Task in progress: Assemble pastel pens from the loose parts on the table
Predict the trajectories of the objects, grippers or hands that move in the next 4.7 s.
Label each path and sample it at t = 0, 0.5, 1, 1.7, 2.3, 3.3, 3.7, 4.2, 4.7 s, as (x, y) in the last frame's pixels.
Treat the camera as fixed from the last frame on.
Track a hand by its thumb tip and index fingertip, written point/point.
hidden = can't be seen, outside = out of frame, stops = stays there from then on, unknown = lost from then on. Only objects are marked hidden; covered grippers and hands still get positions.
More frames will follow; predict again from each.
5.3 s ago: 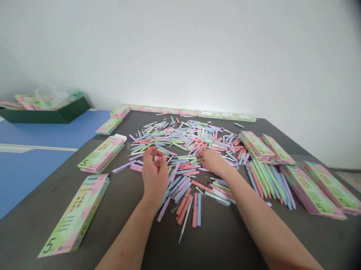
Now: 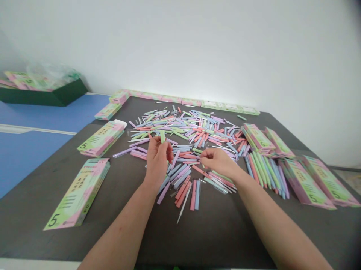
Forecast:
light green pen barrel: (163, 139) (163, 139) (170, 140) (177, 148) (171, 147) (174, 149) (173, 148) (175, 149) (187, 152)
small metal pen spring: hidden hidden hidden (192, 152) (189, 150) (187, 152) (188, 151) (189, 154) (199, 145)
left hand: (169, 144)/(167, 143) (169, 143)/(167, 144) (175, 145)/(173, 146) (189, 151)/(189, 150) (185, 150)/(185, 150) (188, 154)/(189, 150) (189, 154)/(187, 151) (189, 153)/(186, 152) (185, 150)/(190, 157)
right hand: (200, 163)/(201, 165) (201, 174)/(201, 175) (204, 182)/(202, 178) (190, 152)/(189, 155) (198, 137)/(195, 144) (190, 150)/(182, 149) (191, 151)/(186, 150) (190, 158)/(187, 159) (200, 147)/(199, 146)

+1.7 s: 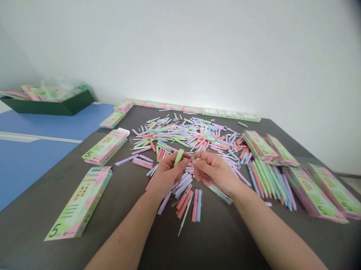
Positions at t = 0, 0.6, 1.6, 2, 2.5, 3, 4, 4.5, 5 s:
light green pen barrel: (179, 157) (173, 156) (176, 158) (175, 157) (176, 158) (189, 161) (189, 159) (165, 145) (153, 142)
white pen refill: hidden hidden hidden hidden hidden hidden hidden (171, 153) (164, 157)
small metal pen spring: (193, 160) (191, 159) (189, 161) (190, 160) (191, 163) (200, 155) hidden hidden hidden
left hand: (190, 160)/(191, 159) (186, 159)/(186, 159) (190, 163)/(191, 158) (190, 163)/(188, 160) (191, 162)/(188, 161) (186, 159)/(192, 165) (188, 161)/(190, 163) (165, 145)/(166, 156) (154, 142)/(156, 153)
right hand: (191, 161)/(191, 164) (200, 146)/(196, 153) (192, 159)/(183, 158) (193, 160)/(187, 159) (191, 166)/(188, 167) (202, 156)/(200, 155) (192, 158)/(186, 159) (179, 150)/(174, 151) (170, 151)/(170, 151)

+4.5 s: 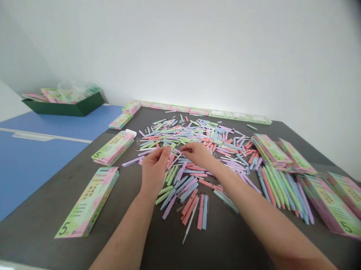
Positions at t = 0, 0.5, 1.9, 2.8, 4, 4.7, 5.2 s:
light green pen barrel: (171, 148) (160, 144) (191, 161) (196, 163) (182, 152) stops
white pen refill: (178, 157) (170, 160) (220, 144) (211, 153) (190, 149) stops
left hand: (172, 148)/(172, 159) (161, 145)/(163, 156) (188, 161)/(191, 162) (195, 164)/(198, 167) (183, 154)/(183, 159) stops
right hand: (185, 153)/(180, 153) (176, 154)/(176, 153) (209, 151)/(210, 154) (219, 146)/(211, 145) (214, 173)/(207, 176) (182, 210)/(183, 209) (203, 181)/(200, 182)

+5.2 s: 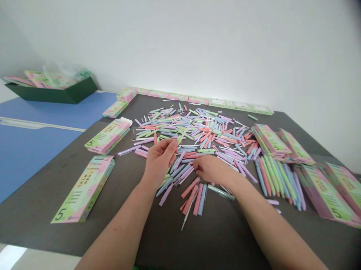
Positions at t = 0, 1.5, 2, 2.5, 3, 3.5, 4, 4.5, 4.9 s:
light green pen barrel: (179, 140) (175, 138) (167, 134) stops
white pen refill: (184, 133) (179, 130) (172, 124) stops
left hand: (179, 141)/(180, 148) (175, 139)/(177, 147) (167, 137)/(170, 142) stops
right hand: (199, 170)/(197, 171) (203, 156)/(195, 154) (210, 145)/(202, 146) (202, 145)/(201, 147) (217, 136)/(212, 137) (201, 138)/(196, 137) (201, 139)/(197, 139) (196, 138)/(192, 134) (190, 136)/(186, 135)

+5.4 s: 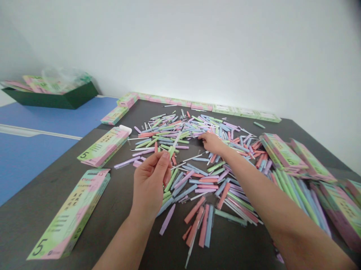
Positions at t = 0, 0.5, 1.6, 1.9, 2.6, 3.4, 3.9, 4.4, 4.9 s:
light green pen barrel: (171, 151) (172, 152) (172, 151) (170, 150) (155, 145) (154, 146) (160, 148) (189, 165) (217, 182)
white pen refill: (177, 140) (178, 140) (178, 140) (175, 139) (159, 132) (157, 132) (164, 135) (195, 154) (227, 173)
left hand: (171, 154)/(175, 161) (172, 156)/(175, 161) (171, 155)/(174, 160) (169, 154)/(172, 162) (154, 150)/(159, 157) (155, 149)/(158, 159) (163, 152)/(165, 158) (201, 174)/(206, 175) (214, 185)/(221, 191)
right hand: (205, 142)/(198, 140) (213, 143)/(204, 140) (198, 144)/(193, 140) (190, 144)/(184, 140) (194, 148)/(190, 146) (181, 146)/(177, 142) (185, 149)/(180, 146) (153, 169)/(147, 161) (182, 162)/(175, 159)

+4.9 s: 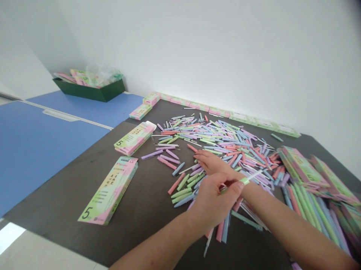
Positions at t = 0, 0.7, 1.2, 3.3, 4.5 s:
light green pen barrel: (243, 182) (245, 182) (250, 187) (243, 183) (209, 149)
white pen refill: (254, 175) (257, 174) (263, 180) (253, 178) (215, 143)
left hand: (241, 184)/(246, 191) (243, 184)/(247, 187) (248, 189)/(252, 194) (241, 186)/(245, 188) (210, 152)/(205, 158)
right hand: (200, 161)/(192, 158) (184, 156)/(176, 151) (191, 166)/(182, 160) (226, 186)/(213, 177) (230, 203)/(216, 189)

